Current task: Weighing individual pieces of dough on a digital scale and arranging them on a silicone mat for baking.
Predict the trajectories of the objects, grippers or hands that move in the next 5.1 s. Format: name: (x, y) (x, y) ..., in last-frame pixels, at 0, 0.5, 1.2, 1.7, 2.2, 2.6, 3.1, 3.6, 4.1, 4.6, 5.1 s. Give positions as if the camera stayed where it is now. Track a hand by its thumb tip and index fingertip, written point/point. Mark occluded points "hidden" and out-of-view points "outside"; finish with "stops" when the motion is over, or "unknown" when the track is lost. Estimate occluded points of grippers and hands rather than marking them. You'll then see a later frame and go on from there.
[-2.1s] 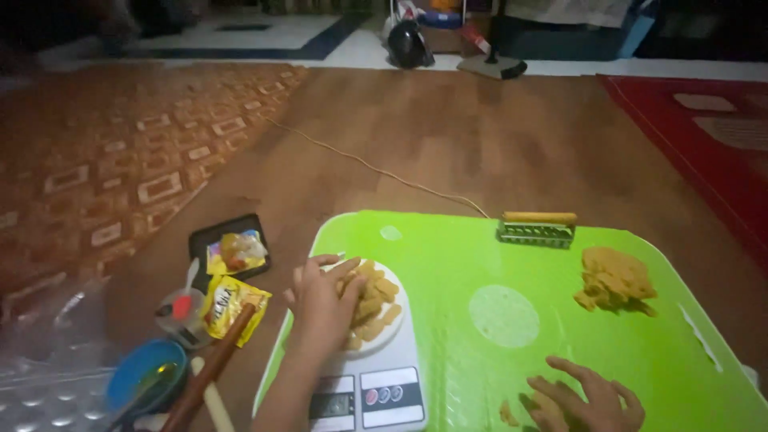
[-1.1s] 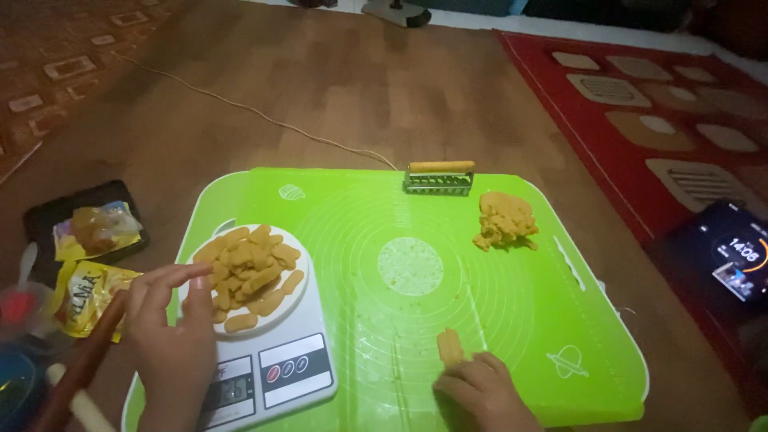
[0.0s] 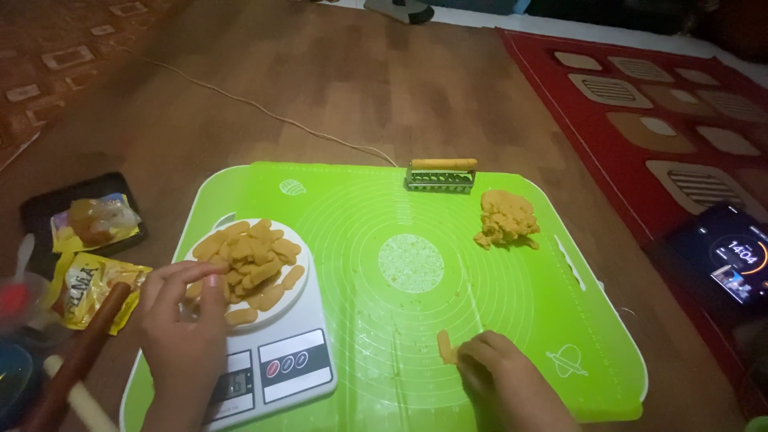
large lump of yellow dough: (508, 220) (508, 220) (508, 220) (508, 220) (508, 220) (508, 220) (508, 220) (508, 220) (508, 220) (484, 215) (490, 214)
small stick of cut dough: (445, 347) (445, 347) (445, 347) (464, 343) (483, 339) (495, 336) (484, 340) (439, 333) hidden hidden hidden
small scrap of dough trimmings: (457, 356) (451, 373) (507, 307) hidden hidden hidden hidden hidden hidden hidden hidden
left hand: (214, 286)/(219, 273) (215, 284)/(222, 274) (281, 299)/(281, 275) (421, 359)/(433, 342) (461, 309)/(470, 324) (453, 330)/(457, 303) (447, 339)/(447, 314) (414, 330)/(417, 307) (256, 249)/(255, 235) (232, 232)/(240, 227) (203, 222)/(217, 221)
right hand: (459, 375)/(458, 370) (455, 385)/(461, 384) (499, 332)/(507, 310) (514, 224)/(510, 210) (499, 269)/(495, 247) (470, 354)/(464, 328) (460, 361)/(462, 351) (468, 340)/(466, 333) (523, 237)/(520, 235) (474, 209)/(492, 183) (479, 219)/(487, 210)

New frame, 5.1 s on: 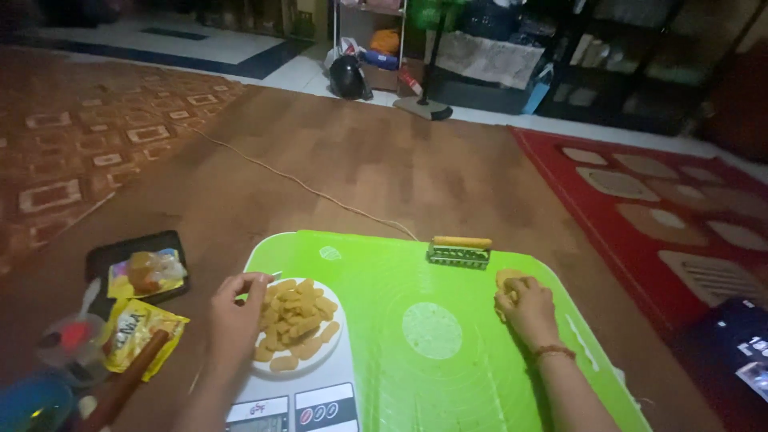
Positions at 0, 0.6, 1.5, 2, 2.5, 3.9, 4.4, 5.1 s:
large lump of yellow dough: (510, 293) (505, 345) (479, 399) (479, 399) (467, 389) (468, 349) (456, 344) (458, 349)
left hand: (262, 283)/(271, 283) (249, 288)/(256, 287) (250, 294)/(260, 299) (247, 300)/(259, 303) (247, 297)/(257, 301) stops
right hand: (499, 298)/(506, 290) (498, 341)/(508, 319) (485, 344)/(483, 343) (537, 354)/(527, 346) outside/(449, 358) (432, 328)/(463, 294) (415, 300)/(444, 284) (448, 311)/(453, 320)

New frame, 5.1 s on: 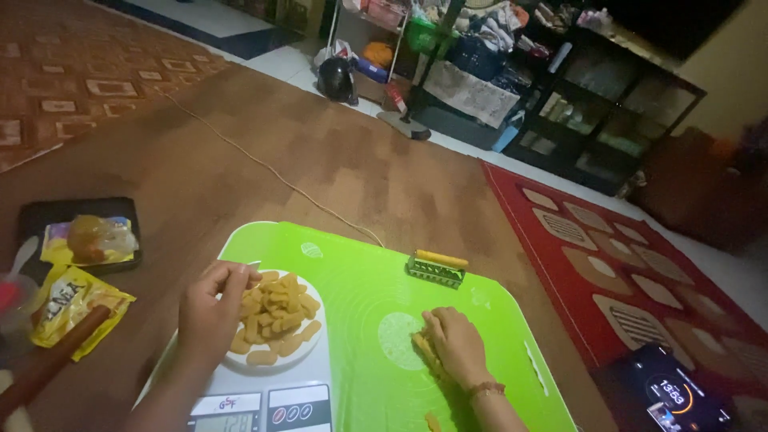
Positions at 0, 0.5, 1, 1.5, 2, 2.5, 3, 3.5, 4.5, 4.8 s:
large lump of yellow dough: (432, 354) (443, 400) (462, 415) (464, 396) (466, 378) (468, 382) (466, 388) (390, 348) (403, 340) (425, 390)
right hand: (428, 316)/(430, 326) (407, 352)/(417, 350) (381, 393)/(412, 341) (383, 351)/(414, 321) (392, 324)/(420, 309) (416, 341)/(414, 341) (441, 367)/(442, 365) (338, 362)/(353, 311) (372, 343)/(376, 331) (422, 390)/(445, 372)

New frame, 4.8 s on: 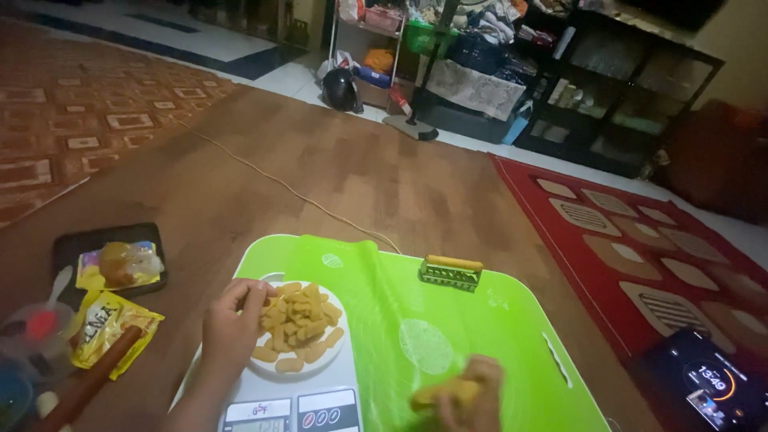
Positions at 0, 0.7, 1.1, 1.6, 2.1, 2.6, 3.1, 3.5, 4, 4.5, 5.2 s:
large lump of yellow dough: (446, 394) (439, 404) (466, 411) (426, 317) (427, 328) (429, 324) (435, 328) (424, 333) stops
right hand: (443, 393)/(466, 374) (375, 413)/(385, 393) (470, 390)/(463, 400) (445, 292)/(430, 288) (426, 280)/(449, 259) (385, 302)/(396, 293) (392, 300)/(418, 277) (413, 313)/(427, 332) (414, 316)/(426, 338) (402, 321)/(409, 309) (414, 316)/(425, 343)

